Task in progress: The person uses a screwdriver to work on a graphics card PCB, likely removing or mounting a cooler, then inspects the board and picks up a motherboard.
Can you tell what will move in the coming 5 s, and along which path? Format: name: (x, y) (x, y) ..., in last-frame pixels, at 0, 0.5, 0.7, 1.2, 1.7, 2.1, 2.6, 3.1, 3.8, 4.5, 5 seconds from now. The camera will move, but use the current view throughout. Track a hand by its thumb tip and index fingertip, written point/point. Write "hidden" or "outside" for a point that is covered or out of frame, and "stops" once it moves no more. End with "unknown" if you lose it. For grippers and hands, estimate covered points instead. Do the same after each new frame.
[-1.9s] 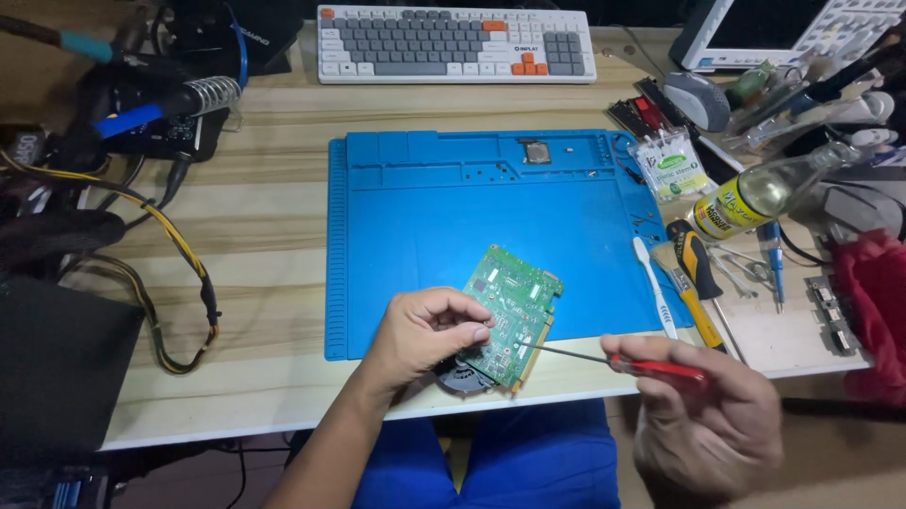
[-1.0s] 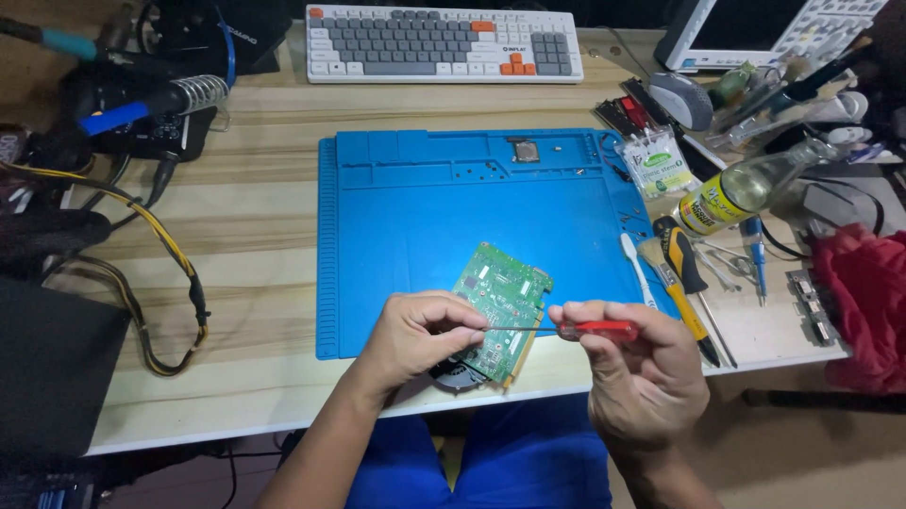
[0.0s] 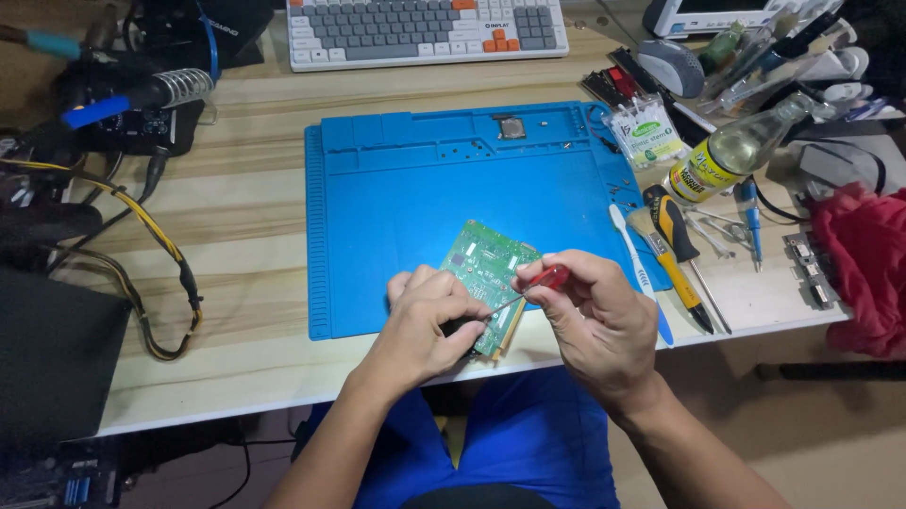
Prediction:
red-handled screwdriver: (531, 287) (561, 270) (561, 278) (589, 288) (575, 275) (561, 275) (562, 288) (553, 286) (552, 284) (545, 283) (542, 281)
left hand: (483, 323)/(491, 319) (471, 316)/(475, 311) (487, 324)/(482, 319) (467, 293)/(466, 298) (429, 260)/(441, 259) (450, 290)/(450, 274) (478, 314)/(477, 304) (478, 316)/(487, 315) (478, 319)/(487, 310) (483, 323)/(488, 307) (463, 327)/(478, 308)
right hand: (533, 292)/(547, 260) (564, 269)/(580, 240) (563, 279)/(580, 251) (605, 291)/(626, 259) (604, 275)/(619, 257) (590, 270)/(606, 245) (587, 290)/(603, 257) (564, 286)/(581, 249) (563, 289)/(579, 250) (550, 290)/(566, 245) (542, 284)/(555, 244)

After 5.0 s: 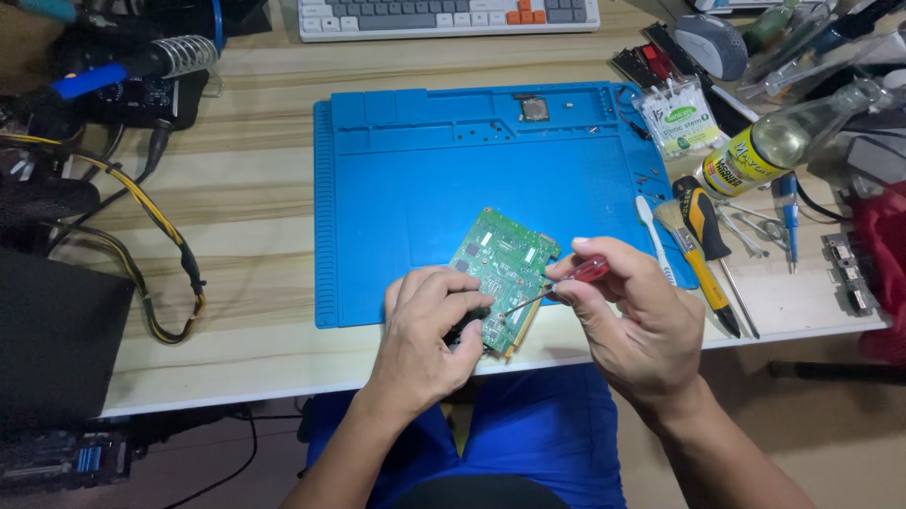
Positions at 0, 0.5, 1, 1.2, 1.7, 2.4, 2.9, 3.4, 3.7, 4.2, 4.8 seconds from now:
red-handled screwdriver: (562, 283) (552, 283) (534, 289) (524, 302) (523, 304) (522, 307) (536, 311) (509, 318) (530, 318) (518, 317) (516, 318)
left hand: (473, 324)/(490, 304) (487, 335)/(498, 313) (501, 345)/(486, 294) (530, 375)/(458, 264) (530, 362)/(449, 263) (525, 356)/(447, 263) stops
right hand: (562, 286)/(578, 243) (550, 284)/(563, 245) (531, 298)/(526, 271) (526, 312)/(523, 296) (530, 321)/(546, 325) (538, 318)/(570, 310) (543, 325)/(576, 316) (556, 322)/(559, 318) (537, 338)/(577, 318) (563, 335)/(566, 327) (566, 328)/(574, 331)

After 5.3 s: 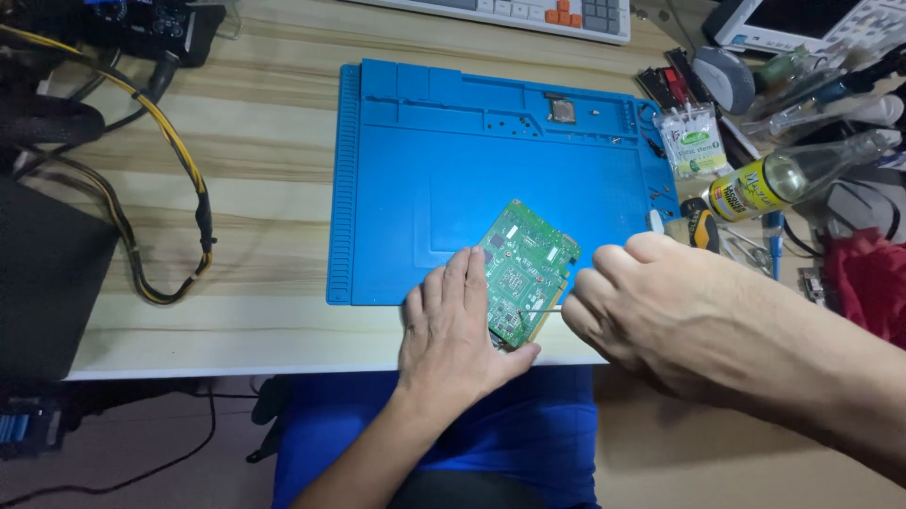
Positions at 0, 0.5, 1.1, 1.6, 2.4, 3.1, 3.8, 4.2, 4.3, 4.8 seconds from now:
red-handled screwdriver: (553, 310) (541, 300) (545, 302) (555, 307) (572, 281) (566, 238) (551, 238) (542, 235) stops
right hand: (593, 330)/(611, 311) (586, 316)/(603, 306) (588, 311)/(600, 298) (609, 322)/(606, 308) (584, 282)/(619, 280) (581, 231)/(613, 244) (592, 233)/(594, 239) (579, 223)/(582, 227) (575, 226)/(588, 229) (555, 224)/(589, 228)

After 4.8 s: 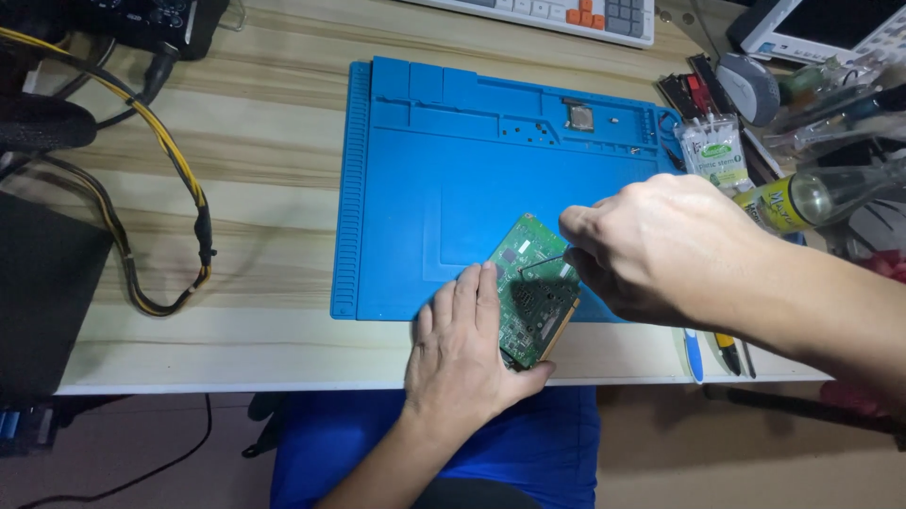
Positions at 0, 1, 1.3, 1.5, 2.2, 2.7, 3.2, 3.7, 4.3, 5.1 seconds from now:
red-handled screwdriver: (561, 256) (572, 252) (563, 258) (568, 254) (560, 295) (546, 296) (522, 302) (516, 304) (522, 298) (524, 304)
left hand: (552, 371)/(489, 266) (552, 376)/(494, 268) (551, 372)/(494, 273) (549, 369)/(494, 273) (560, 378)/(493, 291) (557, 378)/(495, 301) (549, 380)/(492, 299) (551, 377)/(491, 286) stops
right hand: (574, 247)/(610, 252) (583, 249)/(610, 241) (578, 253)/(597, 248) (590, 252)/(596, 250) (569, 301)/(592, 288) (569, 296)/(587, 293) (574, 306)/(562, 308) (558, 310)/(570, 308) (552, 298)/(553, 288) (564, 314)/(576, 314)

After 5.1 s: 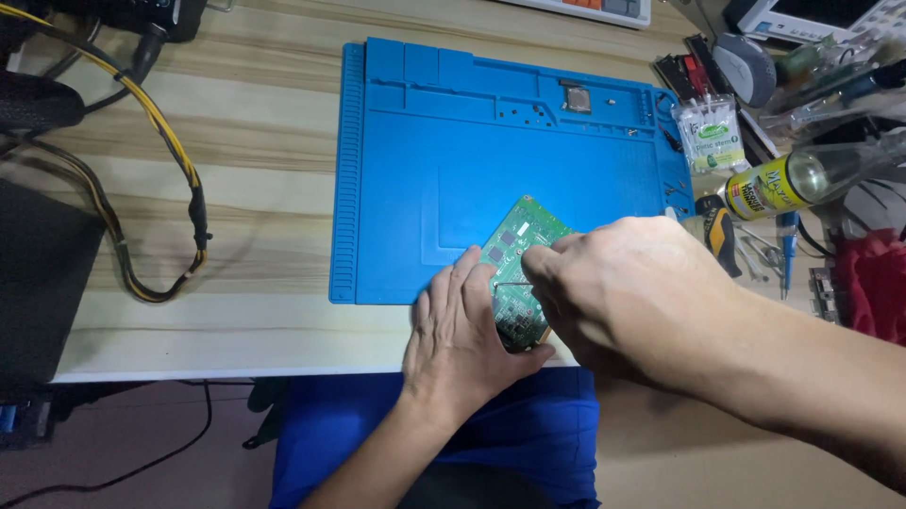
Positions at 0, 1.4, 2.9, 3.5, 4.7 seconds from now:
red-handled screwdriver: (522, 284) (618, 279) (591, 273) (598, 273) (591, 271)
right hand: (563, 293)/(575, 293) (646, 292)/(661, 296) (645, 279)/(647, 279) (666, 283)/(660, 290) (638, 280)/(640, 277)

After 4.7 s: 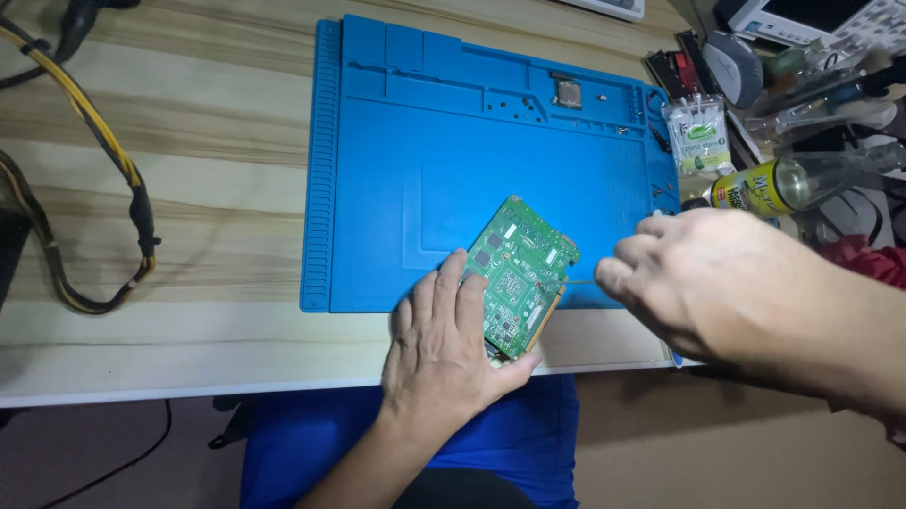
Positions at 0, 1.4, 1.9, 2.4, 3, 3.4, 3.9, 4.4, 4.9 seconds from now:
red-handled screwdriver: (580, 283) (584, 286) (571, 326) (571, 328) (577, 331) (555, 331) (550, 326) stops
left hand: (533, 355)/(478, 279) (532, 358)/(479, 284) (535, 361)/(478, 285) (533, 362)/(479, 285) (534, 360)/(480, 285) (532, 361)/(480, 284) (544, 359)/(478, 284) stops
right hand: (630, 295)/(631, 291) (612, 280)/(624, 291) (618, 344)/(627, 353) (622, 351)/(628, 354) (623, 348)/(629, 354) (612, 374)/(588, 348) (601, 338)/(612, 337) (613, 350)/(594, 339) (580, 321)/(592, 331)

